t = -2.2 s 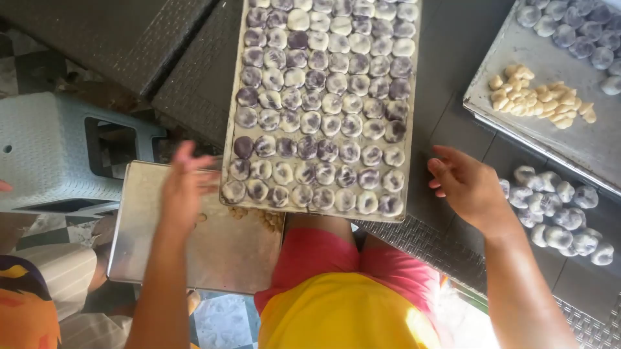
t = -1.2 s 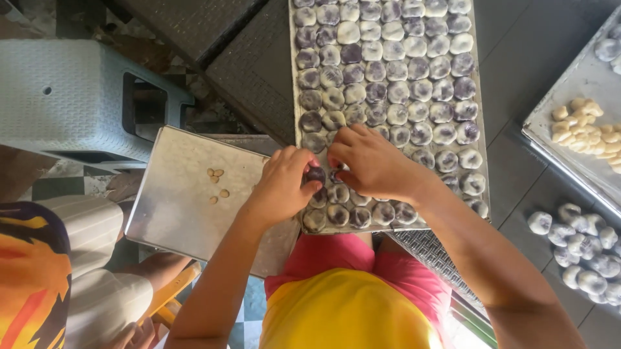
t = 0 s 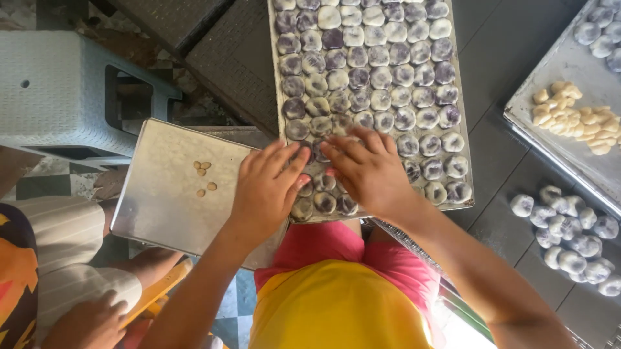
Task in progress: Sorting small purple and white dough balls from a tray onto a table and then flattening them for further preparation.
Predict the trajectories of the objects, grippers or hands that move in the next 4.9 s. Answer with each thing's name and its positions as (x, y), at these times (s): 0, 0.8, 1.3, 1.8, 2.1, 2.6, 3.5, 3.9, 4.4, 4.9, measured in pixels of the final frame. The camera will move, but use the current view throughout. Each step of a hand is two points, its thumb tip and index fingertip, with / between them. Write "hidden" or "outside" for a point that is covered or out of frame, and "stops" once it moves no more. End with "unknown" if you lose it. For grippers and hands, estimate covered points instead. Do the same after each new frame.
left hand: (307, 180)/(309, 149) (311, 179)/(309, 169) (312, 196)/(310, 165) (325, 194)/(312, 150) (308, 215)/(300, 199) (314, 207)/(310, 194) (326, 233)/(323, 193) (333, 244)/(325, 197) (283, 69)/(275, 31) (322, 57)/outside
right hand: (326, 171)/(323, 146) (322, 177)/(321, 167) (323, 175)/(323, 166) (317, 183)/(308, 145) (323, 205)/(330, 194) (327, 205)/(328, 190) (344, 223)/(325, 188) (339, 226)/(323, 197) (302, 100)/(301, 48) (500, 175)/(533, 135)

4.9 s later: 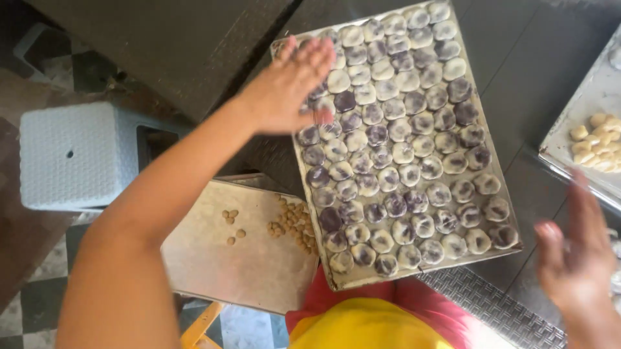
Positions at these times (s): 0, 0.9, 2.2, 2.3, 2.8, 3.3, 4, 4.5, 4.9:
left hand: (340, 118)/(338, 52) (336, 299)/(374, 233) (373, 219)/(377, 194) (374, 220)/(372, 200) (377, 204)/(377, 181) (369, 236)/(367, 195) (378, 278)/(377, 226) (382, 279)/(378, 225) (380, 298)/(381, 247)
right hand: (545, 222)/(579, 179) (532, 292)/(550, 256) (431, 229)/(432, 208) (435, 228)/(437, 208) (396, 223)/(390, 200) (379, 240)/(365, 201) (392, 262)/(378, 225) (393, 263)/(380, 228) (394, 289)/(382, 255)

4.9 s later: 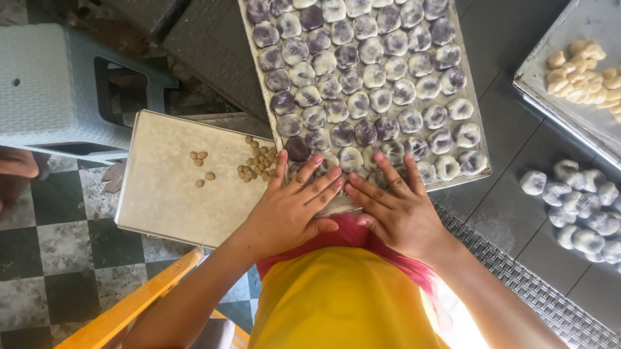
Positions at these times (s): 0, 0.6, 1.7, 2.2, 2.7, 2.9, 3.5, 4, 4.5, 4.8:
left hand: (341, 230)/(345, 180) (360, 187)/(356, 133) (369, 235)/(371, 181) (386, 236)/(391, 178) (381, 186)/(378, 125) (388, 189)/(387, 131) (406, 222)/(417, 157) (412, 195)/(411, 133) (428, 185)/(425, 112) (430, 212)/(435, 140)
right hand: (355, 221)/(345, 187) (369, 167)/(361, 130) (388, 214)/(374, 181) (411, 212)/(396, 181) (395, 161)/(382, 125) (411, 166)/(395, 124) (435, 216)/(426, 174) (436, 168)/(418, 132) (491, 182)/(469, 133) (458, 202)/(447, 160)

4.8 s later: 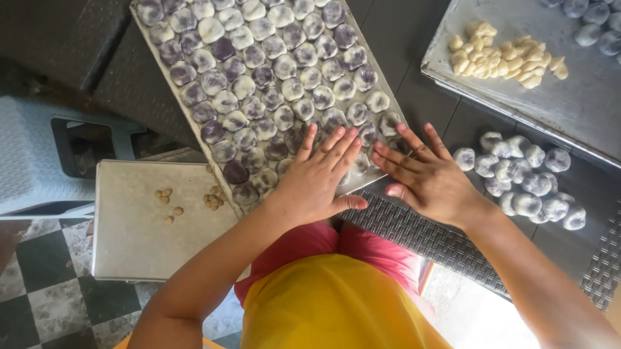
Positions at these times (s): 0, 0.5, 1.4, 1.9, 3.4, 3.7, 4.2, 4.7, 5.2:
left hand: (367, 207)/(359, 139) (369, 191)/(355, 128) (377, 160)/(363, 100) (384, 185)/(379, 121) (389, 131)/(379, 70) (344, 49)/outside (358, 120)/(366, 52) (366, 171)/(394, 99) (384, 185)/(412, 118)
right hand: (389, 193)/(373, 155) (376, 151)/(360, 114) (375, 127)/(367, 93) (385, 150)/(380, 117) (402, 97)/(406, 49) (422, 197)/(434, 147) (424, 208)/(437, 171) (413, 207)/(433, 167) (404, 197)/(420, 159)

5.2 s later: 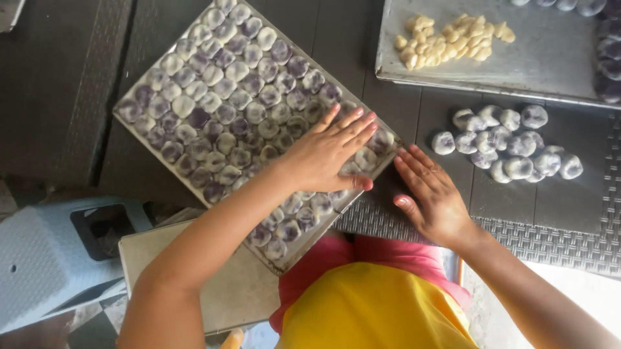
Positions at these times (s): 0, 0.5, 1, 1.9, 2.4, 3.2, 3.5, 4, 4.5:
left hand: (372, 193)/(379, 125) (303, 282)/(296, 209) (315, 277)/(311, 207) (165, 165)/(136, 118) (174, 189)/(163, 144) (214, 233)/(207, 181) (227, 251)/(223, 196) (244, 280)/(248, 220) (265, 304)/(264, 244)
right hand: (394, 199)/(397, 160) (388, 151)/(392, 120) (380, 163)/(396, 127) (380, 167)/(390, 129) (378, 168)/(389, 130) (374, 168)/(385, 131) (375, 168)/(386, 129) (376, 167)/(386, 129) (380, 165)/(389, 128)

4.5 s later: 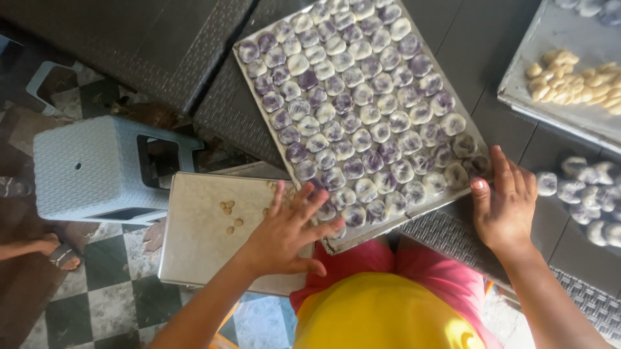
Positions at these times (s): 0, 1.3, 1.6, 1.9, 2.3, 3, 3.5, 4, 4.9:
left hand: (324, 275)/(342, 219) (357, 47)/outside (383, 18)/outside (396, 50)/outside (406, 76)/(429, 20) (425, 178)/(454, 122) (453, 211)/(482, 149) (356, 185)/(354, 130) (301, 202)/(293, 192)
right hand: (478, 183)/(498, 150) (498, 251)/(526, 222) (491, 249)/(521, 217) (487, 250)/(521, 216) (482, 253)/(522, 217) (486, 258)/(523, 220) (483, 253)/(514, 217) (499, 172)/(495, 157) (315, 50)/(320, 6)

